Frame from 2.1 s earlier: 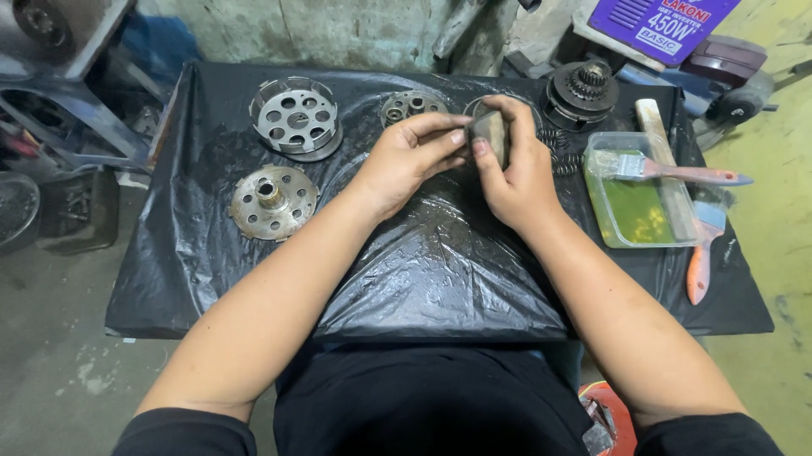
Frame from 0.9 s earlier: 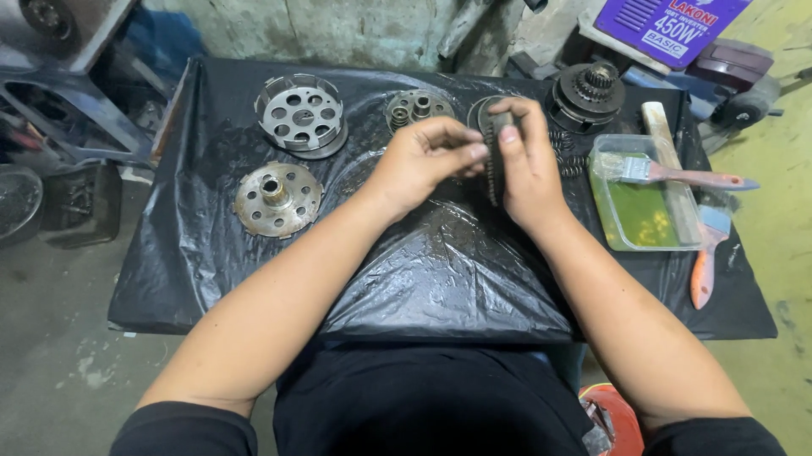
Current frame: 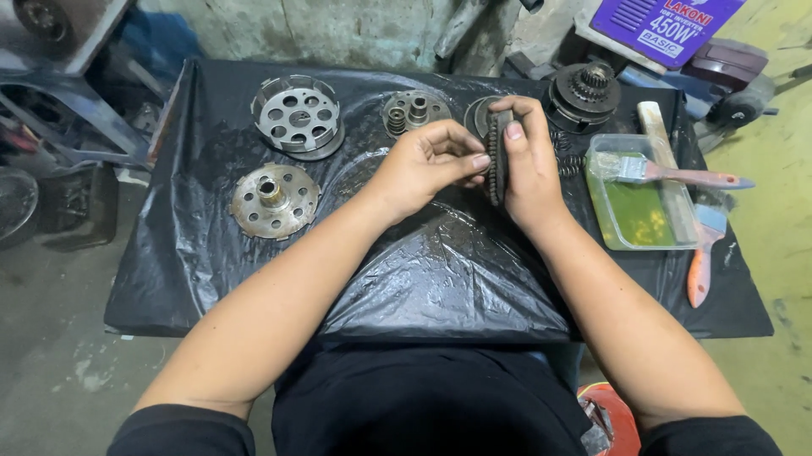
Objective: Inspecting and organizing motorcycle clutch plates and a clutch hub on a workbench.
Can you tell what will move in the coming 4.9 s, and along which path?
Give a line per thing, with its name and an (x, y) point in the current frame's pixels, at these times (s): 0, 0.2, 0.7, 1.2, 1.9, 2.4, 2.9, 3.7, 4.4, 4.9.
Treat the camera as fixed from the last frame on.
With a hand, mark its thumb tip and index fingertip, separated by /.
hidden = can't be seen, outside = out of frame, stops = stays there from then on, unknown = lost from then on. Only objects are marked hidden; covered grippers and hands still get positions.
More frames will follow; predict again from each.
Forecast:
small clutch coil spring: (482, 165) (466, 143) (470, 153) (471, 154) (482, 169) (479, 169) (472, 160) (468, 161) (472, 161) (467, 153)
left hand: (485, 160)/(481, 144) (467, 136)/(464, 121) (469, 145)/(466, 132) (472, 144)/(468, 131) (488, 162)/(484, 147) (482, 163)/(479, 145) (474, 153)/(472, 140) (473, 153)/(469, 138) (476, 152)/(473, 138) (472, 144)/(469, 130)

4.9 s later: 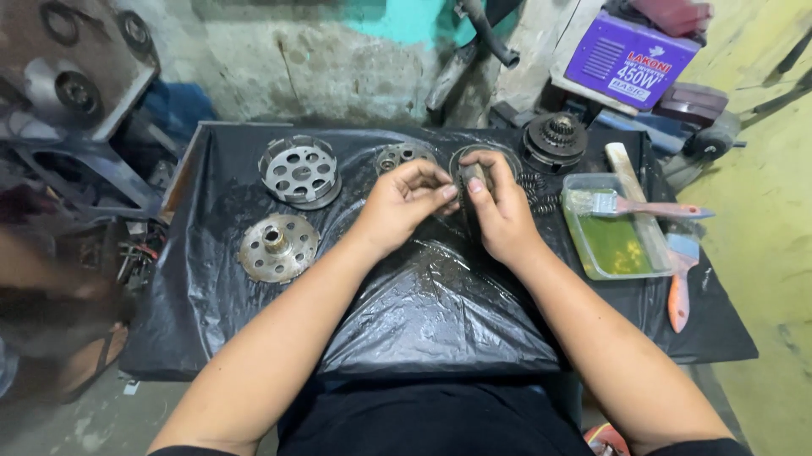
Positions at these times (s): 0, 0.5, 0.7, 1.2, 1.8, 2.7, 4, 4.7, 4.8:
left hand: (454, 191)/(450, 179) (449, 187)/(443, 172) (449, 187)/(443, 176) (448, 186)/(444, 175) (440, 180)/(437, 172) (446, 185)/(440, 175) (451, 191)/(449, 175) (442, 181)/(436, 171) (448, 187)/(442, 176)

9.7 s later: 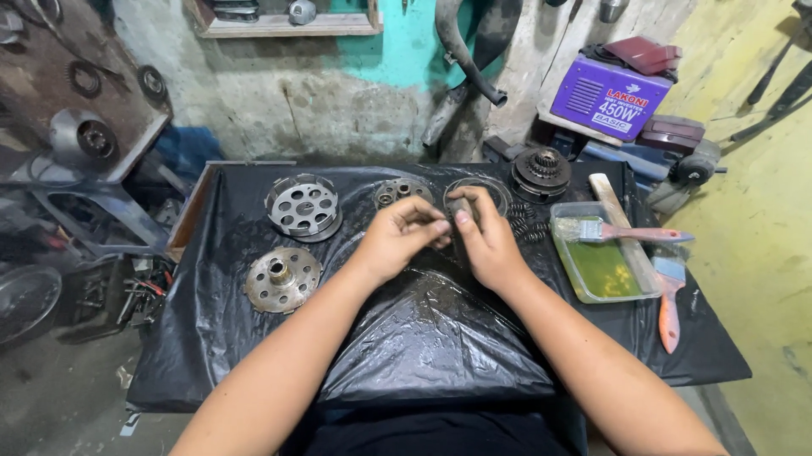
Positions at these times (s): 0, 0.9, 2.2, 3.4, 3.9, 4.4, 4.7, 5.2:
left hand: (446, 226)/(444, 215) (438, 219)/(437, 209) (436, 216)/(433, 205) (443, 225)/(440, 211) (444, 227)/(440, 214) (437, 217)/(433, 205) (450, 238)/(448, 225) (452, 242)/(448, 227)

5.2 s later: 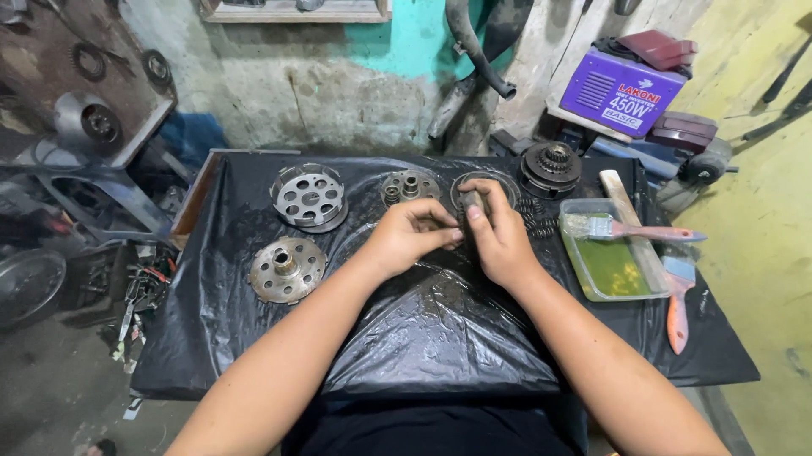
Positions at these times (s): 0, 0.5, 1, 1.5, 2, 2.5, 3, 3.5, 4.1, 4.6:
small clutch coil spring: (455, 237) (455, 235) (455, 232) (435, 209) (450, 218) (452, 222) (458, 235) (447, 212) stops
left hand: (459, 236)/(456, 221) (460, 233)/(457, 220) (459, 229)/(455, 217) (439, 199)/(435, 186) (450, 219)/(447, 204) (453, 223)/(453, 209) (459, 232)/(459, 220) (448, 211)/(448, 194) (455, 217)/(456, 198) (452, 214)/(450, 194)

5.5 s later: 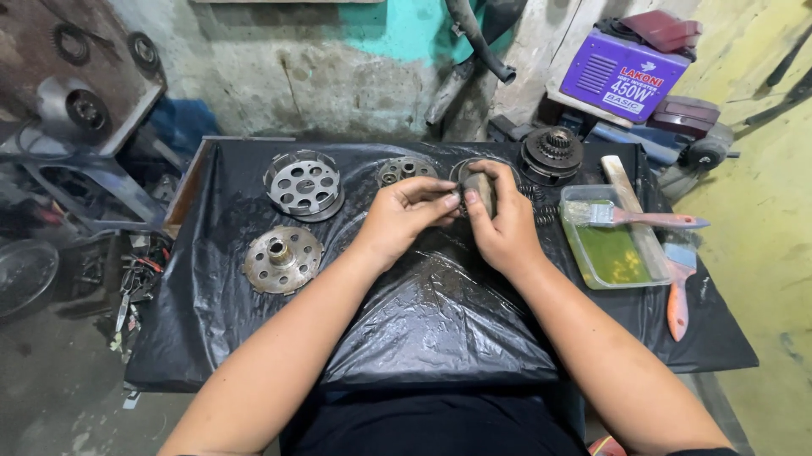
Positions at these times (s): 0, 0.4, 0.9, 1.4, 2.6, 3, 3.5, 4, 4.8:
left hand: (456, 201)/(455, 183) (439, 184)/(440, 175) (444, 189)/(445, 182) (445, 189)/(446, 180) (436, 185)/(443, 179) (437, 187)/(446, 180) (430, 186)/(439, 180) (441, 198)/(450, 185) (446, 196)/(445, 179)

